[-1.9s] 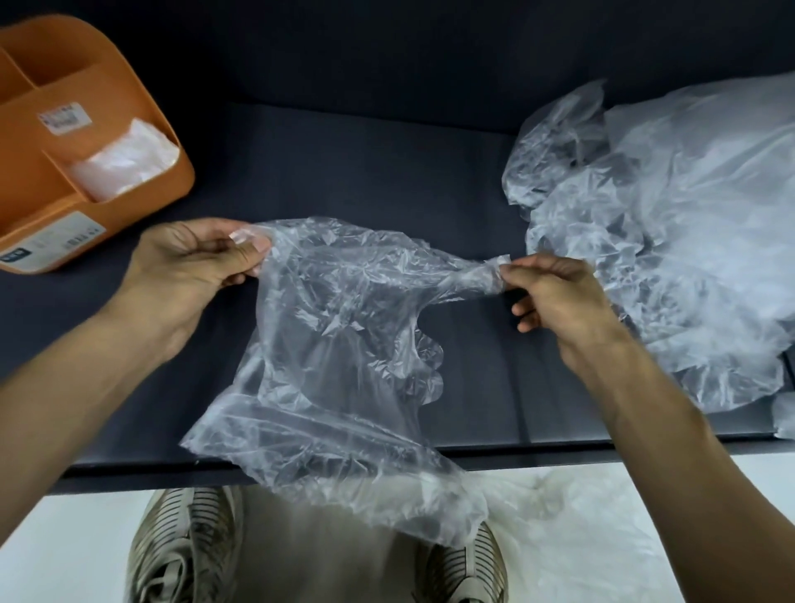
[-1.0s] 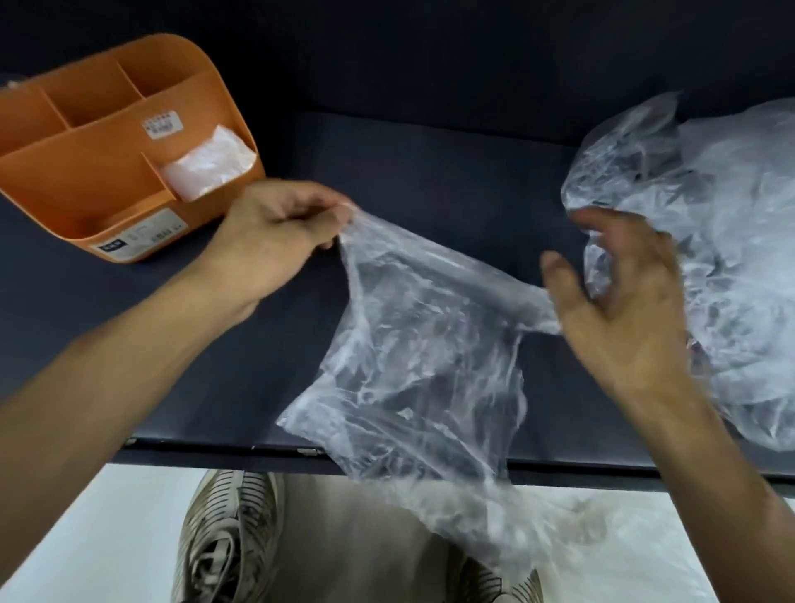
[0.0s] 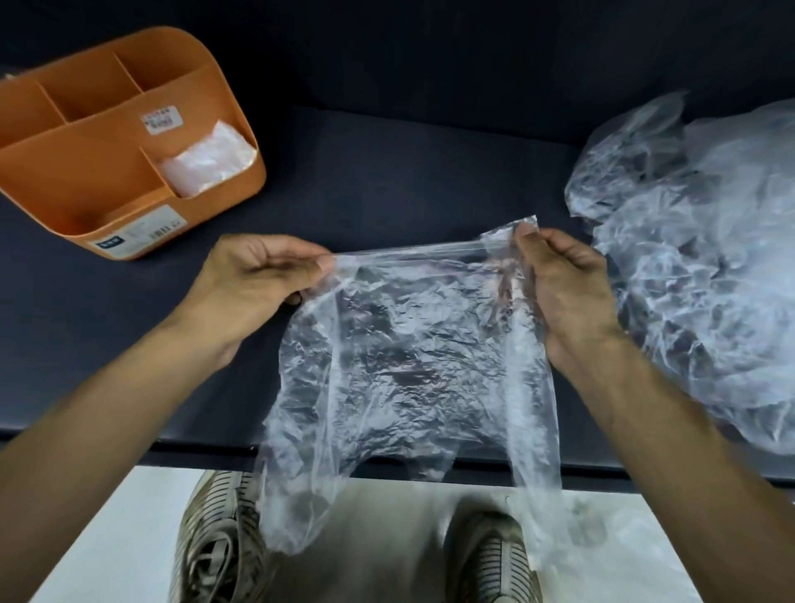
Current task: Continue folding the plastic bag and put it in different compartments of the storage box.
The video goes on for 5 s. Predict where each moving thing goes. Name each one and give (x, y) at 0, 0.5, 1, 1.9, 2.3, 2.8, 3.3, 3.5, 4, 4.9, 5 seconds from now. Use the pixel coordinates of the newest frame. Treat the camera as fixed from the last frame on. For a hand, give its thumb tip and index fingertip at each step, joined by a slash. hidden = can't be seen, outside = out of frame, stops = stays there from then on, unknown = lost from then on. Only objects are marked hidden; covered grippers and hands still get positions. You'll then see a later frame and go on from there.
clear plastic bag: (420, 354) (429, 354) (433, 360) (460, 388) (481, 379) (478, 377) (475, 380) (480, 380) (478, 381) (462, 324) (444, 302)
left hand: (335, 266)/(334, 259) (330, 268)/(334, 254) (340, 266)/(340, 258) (449, 231)/(459, 227) (330, 280)/(331, 255) (324, 295)/(329, 283) (297, 286)/(309, 297) (297, 294)/(288, 317) (281, 285)/(299, 260) (376, 399)/(399, 365) (314, 376)/(363, 333)
right hand: (517, 227)/(506, 250) (539, 237)/(530, 246) (533, 243)/(527, 252) (445, 235)/(446, 233) (519, 247)/(514, 249) (540, 257)/(539, 255) (556, 252)/(561, 253) (562, 255)/(564, 255) (562, 258)/(567, 256) (578, 260)/(578, 265) (583, 269)/(583, 271)

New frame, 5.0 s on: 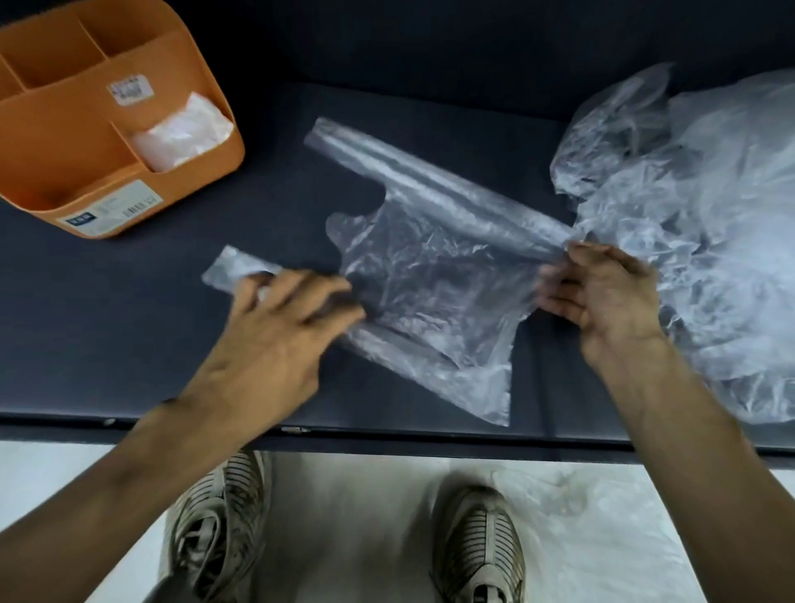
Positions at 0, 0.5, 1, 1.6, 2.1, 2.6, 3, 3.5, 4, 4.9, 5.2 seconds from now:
clear plastic bag: (429, 280) (411, 286) (421, 280) (427, 276) (420, 285) (427, 304) (417, 321) (408, 299) (407, 305) (413, 301) (423, 300)
left hand: (299, 355)/(347, 312) (430, 461)/(425, 421) (396, 442)/(404, 407) (293, 242)/(293, 186) (392, 432)/(390, 374) (358, 428)/(354, 413) (342, 433)/(337, 435) (321, 323)/(307, 348) (308, 310)/(296, 330) (377, 372)/(368, 295) (319, 331)/(333, 306)
right hand: (567, 245)/(566, 247) (562, 338)/(562, 312) (533, 348)/(536, 319) (374, 465)/(378, 390) (468, 385)/(475, 347) (468, 440)/(482, 392) (512, 422)/(498, 410) (519, 329)/(514, 348) (510, 313)/(518, 324) (450, 369)/(476, 308) (458, 377)/(489, 310)

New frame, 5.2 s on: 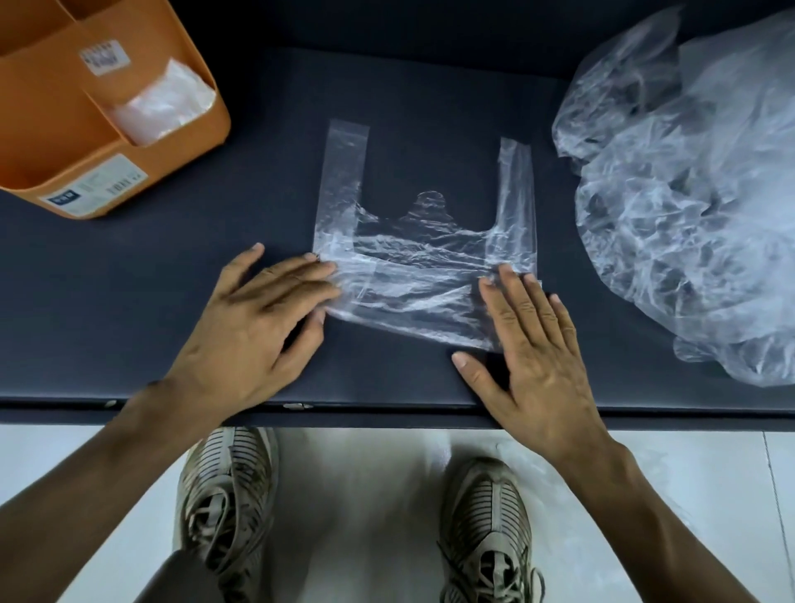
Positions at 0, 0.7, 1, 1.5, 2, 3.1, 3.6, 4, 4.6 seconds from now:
clear plastic bag: (422, 271) (417, 284) (410, 283) (400, 278) (406, 280) (399, 281) (411, 262) (448, 273) (435, 273)
left hand: (316, 306)/(330, 281) (323, 287)/(307, 237) (322, 272)/(290, 229) (370, 329)/(359, 257) (311, 290)/(321, 258) (308, 270)/(279, 256) (321, 267)/(313, 209) (364, 355)/(388, 348) (397, 375)/(418, 350)
right hand: (460, 348)/(490, 279) (523, 284)/(521, 288) (517, 275)/(531, 269) (430, 316)/(456, 252) (483, 336)/(477, 288) (491, 291)/(507, 258) (504, 275)/(510, 229) (556, 249)/(516, 207) (483, 233)/(476, 220)

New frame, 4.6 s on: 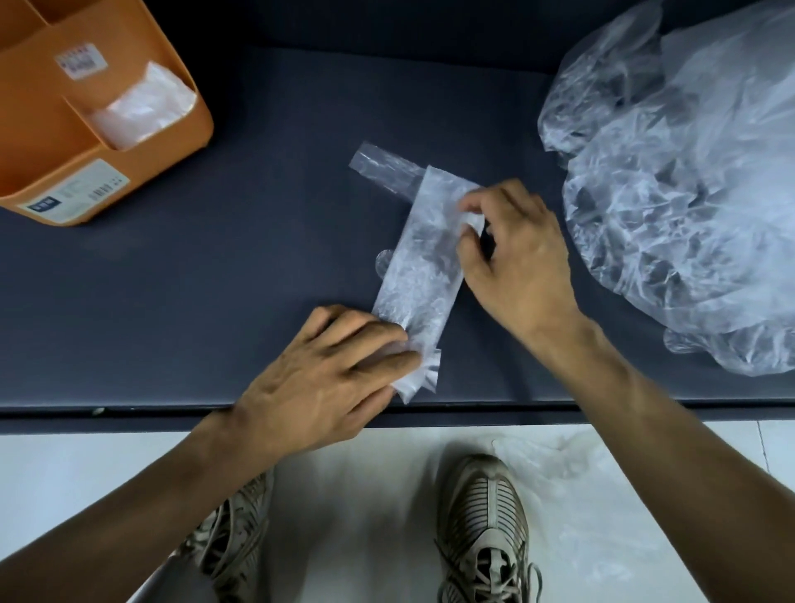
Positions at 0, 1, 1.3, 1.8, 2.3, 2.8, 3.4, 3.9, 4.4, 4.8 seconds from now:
clear plastic bag: (422, 271) (400, 250) (398, 251) (399, 250) (403, 268) (397, 270) (389, 279) (397, 282) (398, 276) (395, 262)
left hand: (387, 374)/(407, 349) (380, 308)/(384, 282) (374, 314)/(376, 286) (378, 308)/(381, 277) (384, 317)/(384, 272) (386, 300)/(381, 285) (318, 249)/(308, 250) (385, 290)/(390, 254) (393, 278)/(389, 225) (384, 262)/(372, 259)
right hand: (469, 230)/(462, 217) (432, 301)/(442, 275) (426, 332)/(427, 294) (428, 304)/(429, 280) (434, 281)/(438, 269) (432, 322)/(423, 286) (423, 329)/(417, 315) (420, 330)/(415, 315) (414, 282)/(412, 264) (413, 271)/(441, 220)

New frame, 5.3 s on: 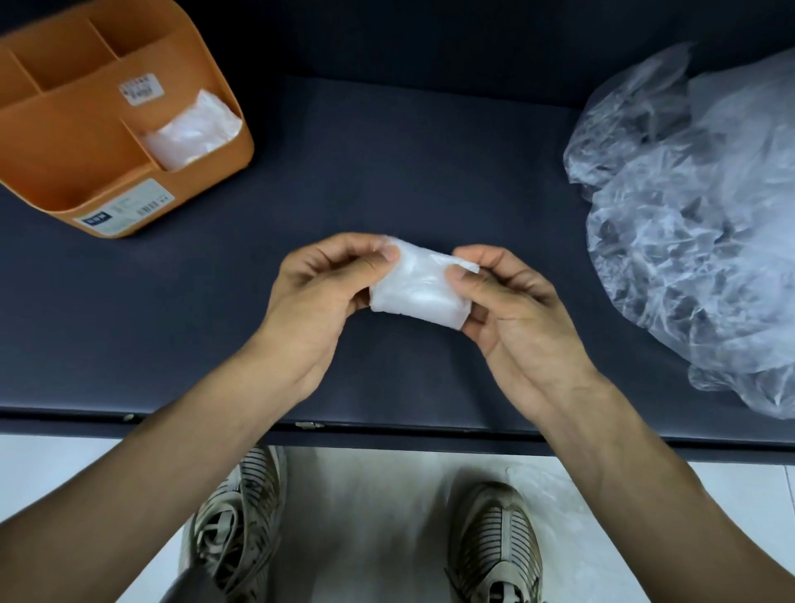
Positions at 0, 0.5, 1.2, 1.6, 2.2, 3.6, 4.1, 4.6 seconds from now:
clear plastic bag: (422, 285) (407, 281) (289, 194) (292, 202) (251, 161) stops
clear plastic bag: (578, 528) (578, 528) (578, 528) (578, 528) (578, 528) (495, 314) (474, 298) (462, 354)
orange compartment storage box: (113, 114) (111, 116) (220, 170) (224, 172) (171, 144) stops
left hand: (394, 249)/(393, 241) (198, 210)/(208, 179) (302, 260)/(309, 223) (301, 265)/(291, 219) (432, 354)/(437, 292) (392, 268)/(373, 228) (432, 362)/(438, 314) (387, 270)/(417, 202)
right hand: (447, 275)/(452, 262) (444, 268)/(454, 252) (322, 181)/(326, 156) (341, 270)/(320, 202) (521, 422)/(505, 390) (583, 272)/(594, 221) (494, 354)/(498, 321) (549, 358)/(521, 355)

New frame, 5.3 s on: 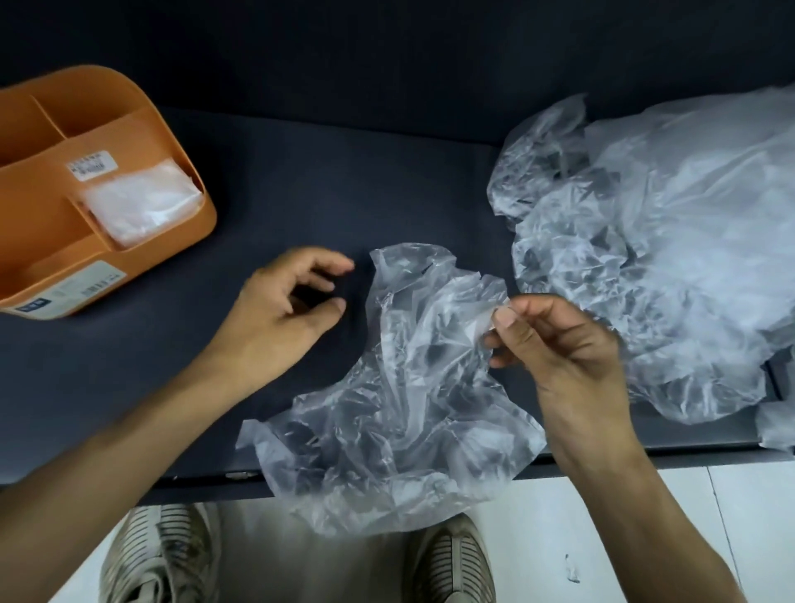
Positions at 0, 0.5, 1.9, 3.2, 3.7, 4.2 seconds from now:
clear plastic bag: (410, 404) (395, 410) (419, 350) (365, 286) (379, 322) (367, 318)
left hand: (339, 300)/(356, 265) (359, 301)/(370, 272) (319, 359)/(328, 321) (411, 424)/(414, 430) (420, 502)/(407, 520) (349, 427)/(315, 446)
right hand: (501, 322)/(498, 319) (519, 331)/(501, 329) (538, 283)/(539, 292) (501, 344)/(495, 351) (527, 305)/(530, 306) (428, 416)/(441, 381)

